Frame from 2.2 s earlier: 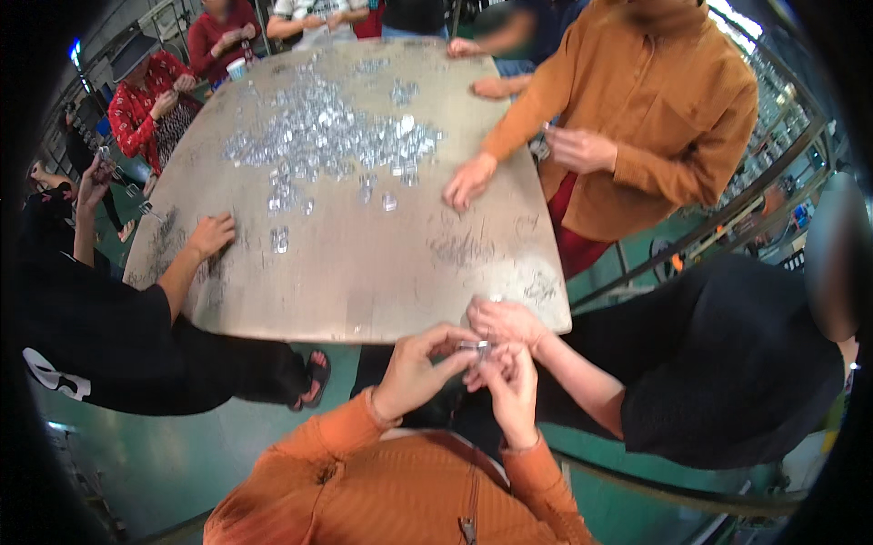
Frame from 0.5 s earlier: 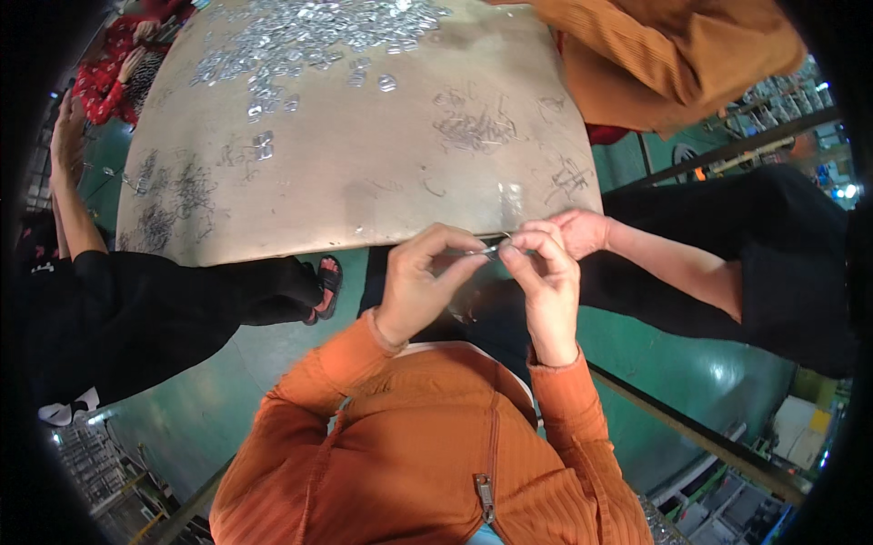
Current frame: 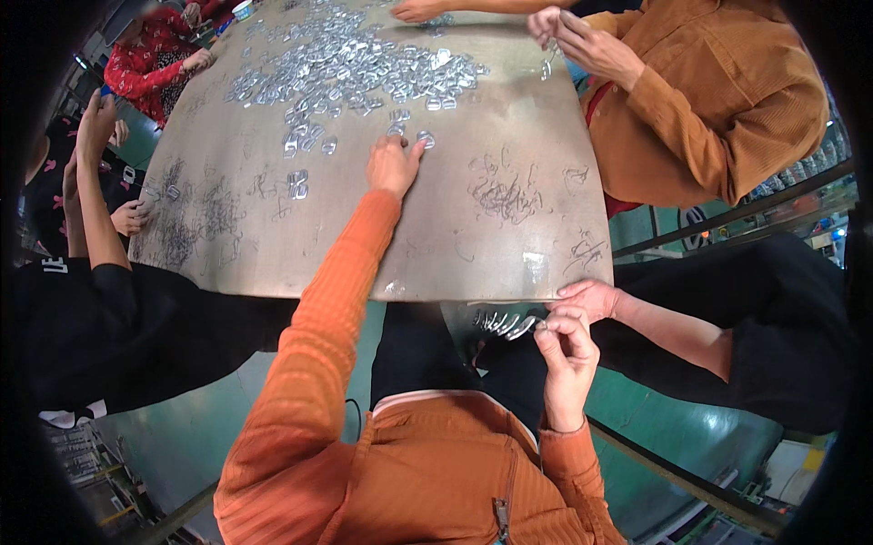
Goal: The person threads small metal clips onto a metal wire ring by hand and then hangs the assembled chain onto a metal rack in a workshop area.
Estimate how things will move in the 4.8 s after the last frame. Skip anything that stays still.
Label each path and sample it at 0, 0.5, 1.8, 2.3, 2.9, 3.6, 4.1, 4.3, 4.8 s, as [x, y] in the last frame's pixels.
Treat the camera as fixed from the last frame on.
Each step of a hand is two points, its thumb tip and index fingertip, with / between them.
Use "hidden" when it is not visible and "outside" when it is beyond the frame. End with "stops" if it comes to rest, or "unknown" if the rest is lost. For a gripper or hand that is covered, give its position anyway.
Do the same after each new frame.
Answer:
long chain of metal clips: [505, 324] [517, 330] [596, 369] [589, 376] [574, 364] [507, 359] [525, 338] [523, 332] [505, 330]
silver metal clip: [426, 139] [521, 219] [616, 325] [601, 319] [637, 389] [544, 354] [547, 332] [533, 326] hidden
left hand: [419, 146]/[405, 143] [502, 218]/[507, 200] [591, 330]/[608, 288] [585, 336]/[606, 286] [553, 352]/[575, 333] [516, 362]/[529, 354] [514, 339]/[514, 331] [511, 338]/[512, 327] [470, 271]/[469, 261]
right hand: [536, 331]/[542, 331] [541, 331]/[540, 326] [502, 343]/[506, 322] [507, 347]/[516, 322] [528, 343]/[531, 324] [541, 219]/[544, 220] [533, 347]/[542, 343] [531, 336]/[539, 336] [539, 338]/[548, 338]

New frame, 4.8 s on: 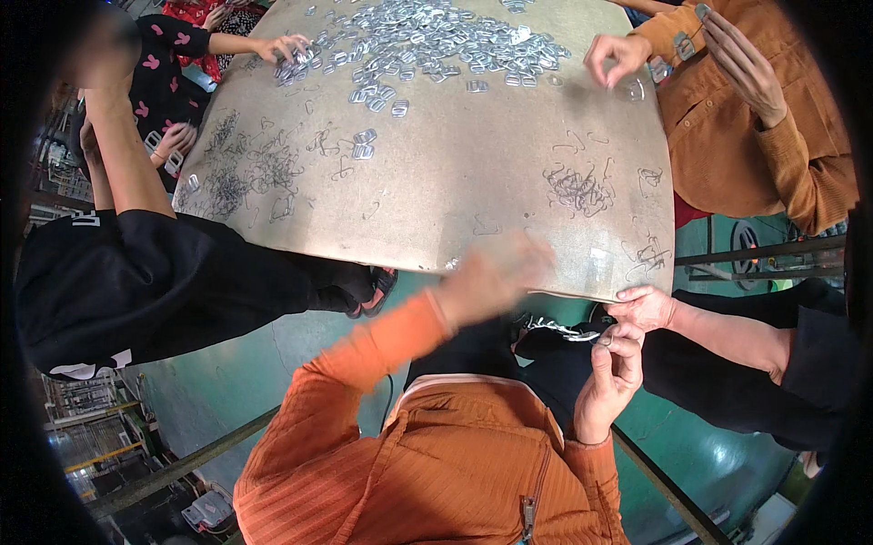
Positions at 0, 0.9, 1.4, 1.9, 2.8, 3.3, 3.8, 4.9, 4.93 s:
long chain of metal clips: [562, 330] [568, 324] [577, 313] [566, 328] [576, 327] [574, 337] [579, 348] [583, 337] [581, 337]
silver metal clip: hidden [563, 270] [587, 305] [574, 320] [576, 323] hidden hidden hidden hidden
left hand: [535, 262]/[536, 251] [552, 264]/[556, 258] [571, 312]/[575, 300] [560, 325]/[563, 315] [562, 331]/[567, 317] [393, 101]/[383, 97] [385, 83]/[368, 80] [577, 331]/[591, 318] [577, 332]/[591, 319]
right hand: [594, 344]/[603, 346] [576, 330]/[585, 327] [573, 329]/[579, 324] [604, 163]/[611, 166] [600, 325]/[604, 323] [607, 349]/[614, 354] [593, 347]/[592, 342] [581, 347]/[588, 344] [581, 346]/[587, 343]

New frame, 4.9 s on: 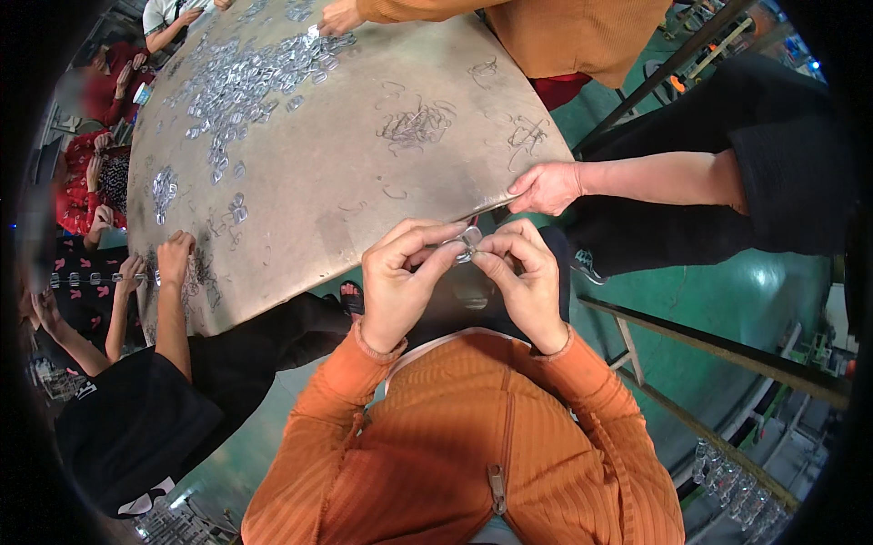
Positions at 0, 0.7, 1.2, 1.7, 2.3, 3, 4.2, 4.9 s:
long chain of metal clips: [465, 249] [449, 277] [455, 271] [462, 251] [438, 269] [452, 253] [447, 270] [448, 249]
silver metal clip: [469, 236] [456, 262] [464, 261] [461, 246] hidden hidden hidden hidden
silver metal clip: hidden hidden hidden hidden hidden [450, 227] [454, 257] [450, 240]
left hand: [454, 247]/[458, 227] [449, 271]/[452, 257] [455, 274]/[460, 257] [446, 262]/[443, 248] [251, 179]/[247, 181] [437, 238]/[431, 226] [441, 274]/[437, 264] [437, 257]/[433, 246]
right hand: [476, 259]/[480, 251] [404, 160]/[405, 146] [400, 91]/[403, 86] [482, 239]/[482, 238] [483, 253]/[487, 253] [468, 254]/[471, 249] [395, 120]/[393, 117] [466, 243]/[467, 238]

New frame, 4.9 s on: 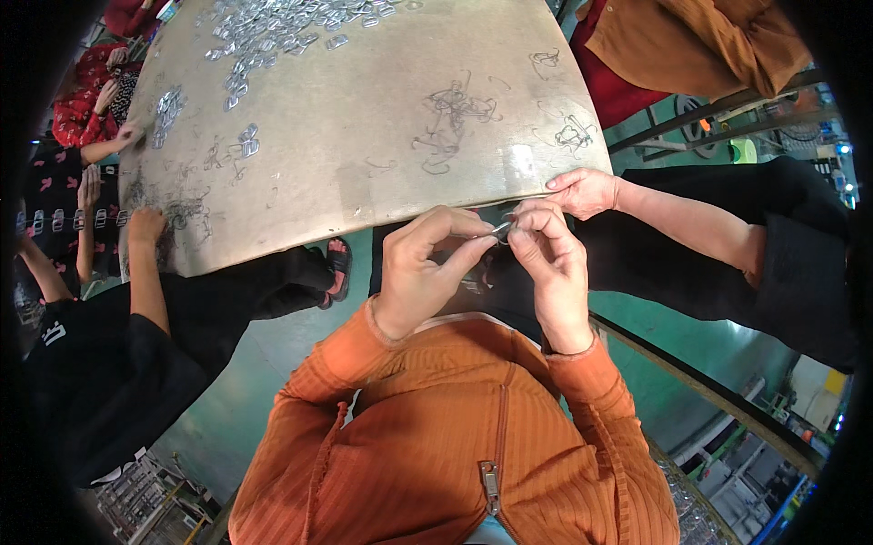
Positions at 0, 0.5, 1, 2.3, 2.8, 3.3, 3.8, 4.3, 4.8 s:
long chain of metal clips: [495, 237] [478, 256] [483, 247] [487, 246] [547, 214] [803, 449] hidden outside outside
silver metal clip: [250, 147] [249, 142] [459, 178] [497, 244] [626, 244] hidden hidden hidden hidden
left hand: [481, 242]/[481, 230] [255, 129]/[248, 126] [432, 180]/[438, 168] [480, 249]/[482, 235] [553, 232]/[572, 196] [570, 111]/[592, 87] [548, 109]/[562, 93] [514, 131]/[522, 123] [494, 136]/[501, 132]
right hand: [514, 236]/[518, 231] [519, 249]/[523, 249] [505, 249]/[510, 247] [530, 163]/[523, 169] [638, 233]/[636, 228] unknown

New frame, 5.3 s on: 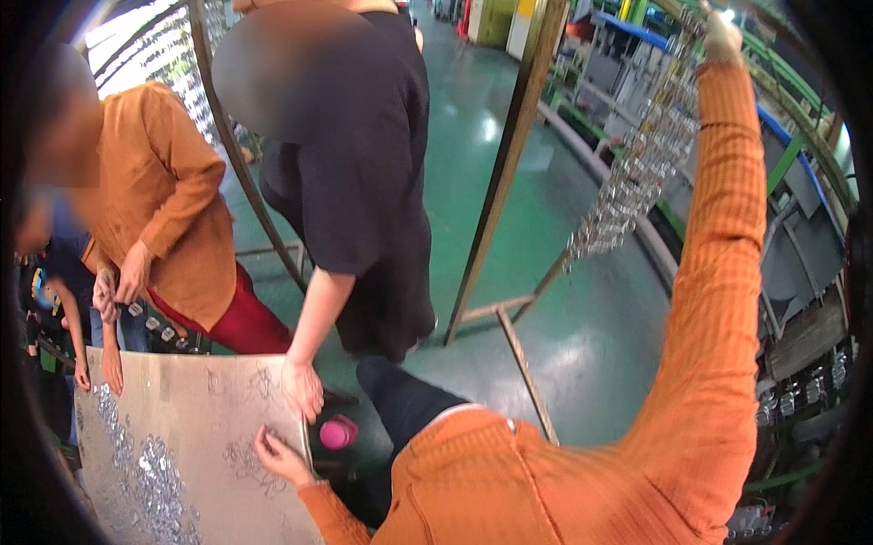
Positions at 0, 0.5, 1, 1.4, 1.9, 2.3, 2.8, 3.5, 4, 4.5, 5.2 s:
long chain of metal clips: [638, 143] [612, 194] [612, 194] [612, 194] [612, 194] hidden hidden hidden hidden hidden hidden
metal clip with wire hook: hidden hidden [577, 254] [556, 262] [544, 280] [551, 278] [435, 362] [374, 435] [323, 492] [319, 489] [308, 486]
left hand: [268, 436]/[263, 429] [265, 439]/[262, 431] [263, 437]/[259, 429] [261, 439]/[258, 431] [261, 438]/[259, 431] [272, 441]/[270, 434] [280, 443]/[278, 435] [163, 495]/[154, 492] unknown
right hand: [704, 5]/[708, 18] [665, 142]/[660, 146] [567, 281]/[571, 262] [558, 264]/[553, 255] [547, 270]/[543, 271] [553, 276]/[552, 273] [438, 361]/[435, 359] [312, 473]/[305, 476] [315, 477]/[306, 477] [314, 480]/[307, 480] [313, 485]/[308, 486]

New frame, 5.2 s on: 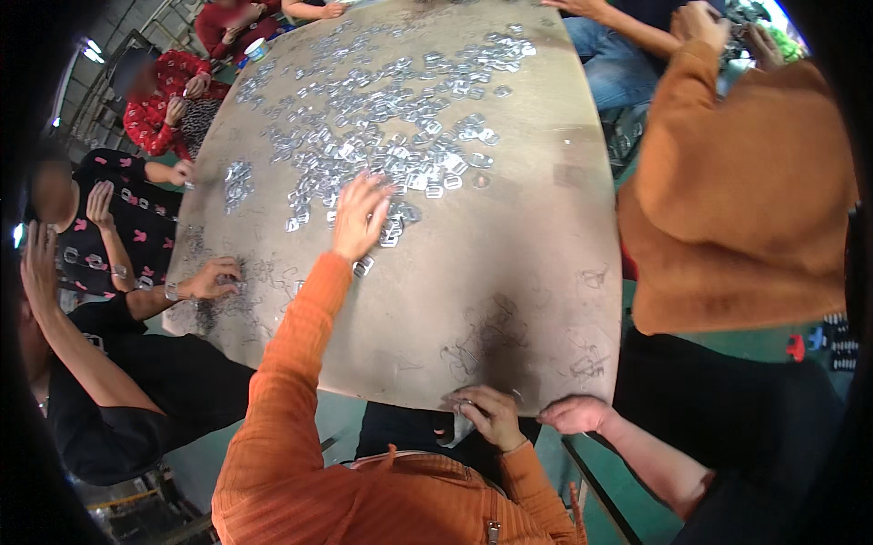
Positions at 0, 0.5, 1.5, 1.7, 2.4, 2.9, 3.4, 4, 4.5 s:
metal clip with wire hook: [461, 406] [480, 388] hidden hidden [426, 391] [393, 345] [377, 351] [421, 388] [437, 401]
silver metal clip: hidden hidden hidden [405, 263] [432, 363] [399, 337] [380, 342] [418, 366] [435, 381]
left hand: [393, 210]/[400, 188] [346, 144]/[329, 134] [383, 247]/[387, 233] [410, 271]/[402, 237] [415, 363]/[418, 348] [381, 341]/[383, 331] [364, 348]/[366, 337] [404, 368]/[406, 355] [424, 389]/[422, 376]
right hand: [461, 404]/[460, 395] [476, 391]/[477, 384] [462, 376]/[466, 368] [472, 375]/[473, 369] [425, 390]/[423, 387] [516, 330]/[514, 323] [517, 286]/[520, 284] [515, 318]/[515, 319] [470, 388]/[473, 383]

